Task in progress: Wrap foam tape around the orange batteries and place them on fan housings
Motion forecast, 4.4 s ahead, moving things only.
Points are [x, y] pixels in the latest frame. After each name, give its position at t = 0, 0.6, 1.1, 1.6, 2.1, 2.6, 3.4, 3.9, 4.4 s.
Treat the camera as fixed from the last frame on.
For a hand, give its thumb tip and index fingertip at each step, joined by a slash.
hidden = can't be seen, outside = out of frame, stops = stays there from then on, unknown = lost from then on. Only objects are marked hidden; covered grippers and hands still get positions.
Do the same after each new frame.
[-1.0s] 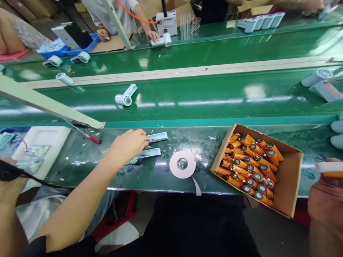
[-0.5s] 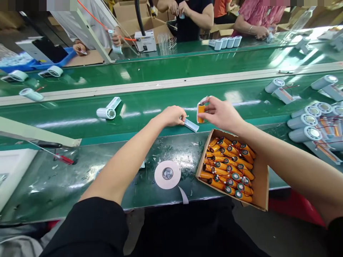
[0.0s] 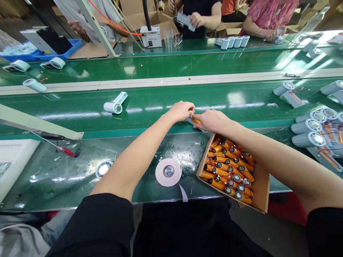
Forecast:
white foam tape roll: [168, 172] [168, 173] [151, 142] [173, 158] [203, 159] [195, 164] [163, 170] stops
light blue fan housing: [191, 120] [247, 95] [249, 104] stops
light blue fan housing: [106, 169] [106, 169] [106, 169] [106, 169] [106, 169] [106, 169] [106, 169] [182, 120] [190, 123]
orange battery: [197, 121] [218, 117] [254, 109] stops
orange battery: hidden hidden hidden hidden [248, 155] [233, 166] [263, 136] [284, 114] [194, 123]
left hand: [191, 113]/[193, 114] [161, 191]/[168, 178] [168, 158]/[165, 146] [177, 172]/[179, 161] [192, 171]/[206, 166] [182, 172]/[197, 169] [154, 189]/[156, 176] [169, 126]/[174, 127] [190, 115]/[190, 117]
right hand: [194, 125]/[194, 119] [246, 102]/[253, 100] [202, 247]/[209, 238] [244, 156]/[249, 154] [250, 156]/[247, 152] [236, 166]/[237, 150] unknown

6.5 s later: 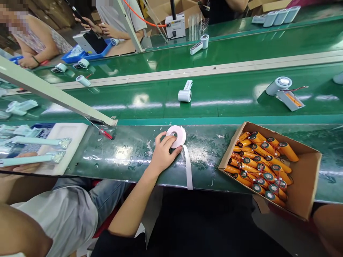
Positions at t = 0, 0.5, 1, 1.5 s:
white foam tape roll: [176, 136] [177, 135] [193, 142] [216, 151]

